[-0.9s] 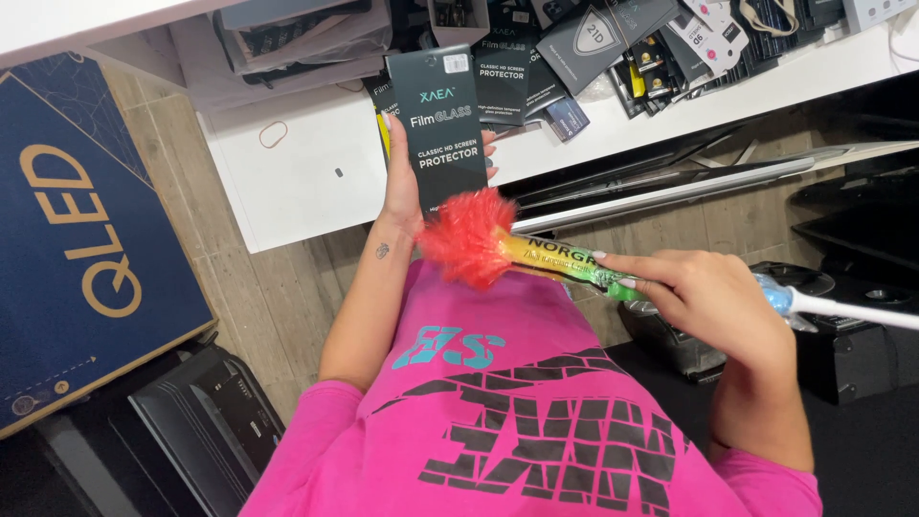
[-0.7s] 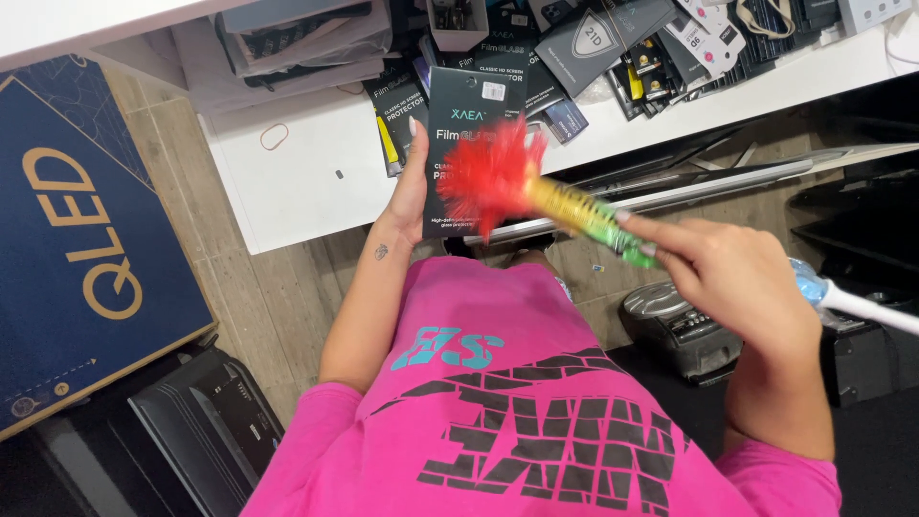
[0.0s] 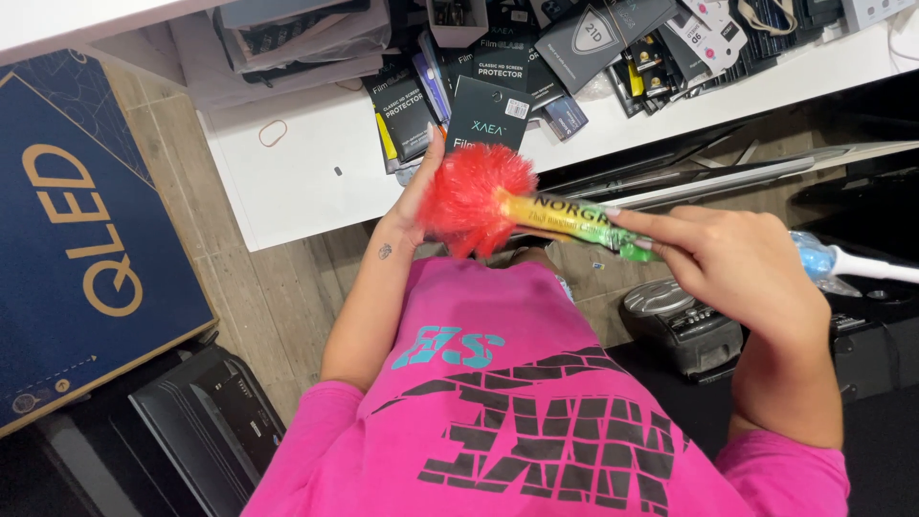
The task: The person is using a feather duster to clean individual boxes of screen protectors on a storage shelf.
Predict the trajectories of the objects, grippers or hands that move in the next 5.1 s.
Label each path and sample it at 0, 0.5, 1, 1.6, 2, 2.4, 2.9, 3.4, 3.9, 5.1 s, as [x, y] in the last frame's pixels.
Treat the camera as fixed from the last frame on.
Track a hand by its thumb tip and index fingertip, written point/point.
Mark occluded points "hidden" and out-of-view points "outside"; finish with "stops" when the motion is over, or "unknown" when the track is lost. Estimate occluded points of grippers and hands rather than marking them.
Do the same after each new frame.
black XAEA screen protector box: [480, 155] [476, 160] [477, 159] [487, 168] [475, 158] [471, 146] [460, 145] [469, 153] [455, 158] [449, 187]
red feather duster with white handle: [592, 225] [588, 210] [599, 190] [616, 154] [590, 226] [598, 200] [601, 220] [607, 213] [546, 236] [573, 229]
left hand: [432, 128]/[488, 153] [430, 130]/[509, 158] [426, 126]/[485, 143] [447, 138]/[516, 168] [421, 127]/[481, 153] [413, 121]/[480, 149] [407, 122]/[489, 131] [464, 148]/[477, 135] [434, 133]/[483, 127] [427, 129]/[493, 128]
right hand: [668, 239]/[626, 205] [657, 239]/[620, 201] [652, 244]/[617, 206] [674, 212]/[637, 170] [672, 244]/[629, 207] [656, 252]/[619, 216] [665, 257]/[632, 222] [660, 246]/[637, 216] [594, 253]/[566, 231] [644, 252]/[607, 214]

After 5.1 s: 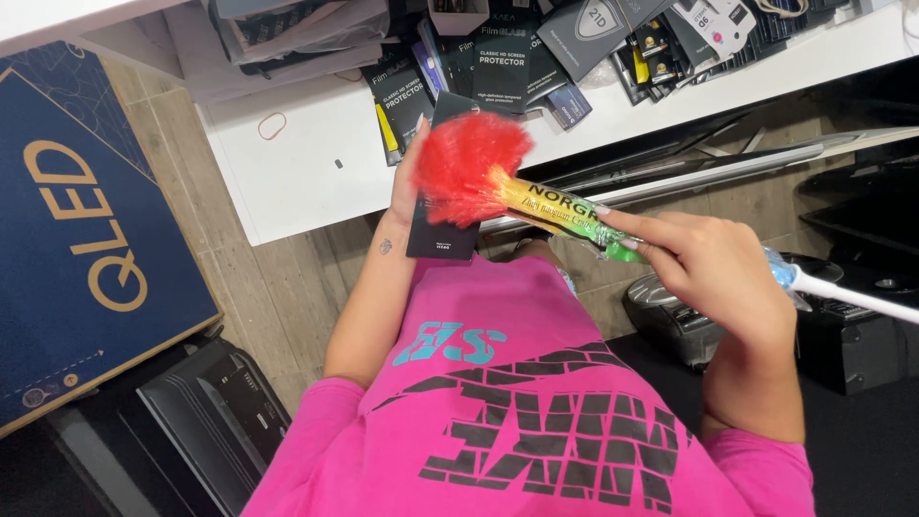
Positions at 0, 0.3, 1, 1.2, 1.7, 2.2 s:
black XAEA screen protector box: [451, 178] [459, 169] [445, 161] [432, 161] [410, 144] [409, 144]
red feather duster with white handle: [577, 220] [568, 246] [567, 247] [564, 250] [565, 221] [567, 217]
left hand: [427, 120]/[494, 117] [426, 121]/[508, 138] [410, 111]/[479, 107] [397, 107]/[471, 99] [373, 113]/[410, 71] [369, 106]/[419, 69]
right hand: [650, 242]/[612, 204] [637, 256]/[597, 226] [628, 262]/[593, 234] [625, 265]/[591, 234] [612, 263]/[585, 228] [614, 261]/[584, 225]

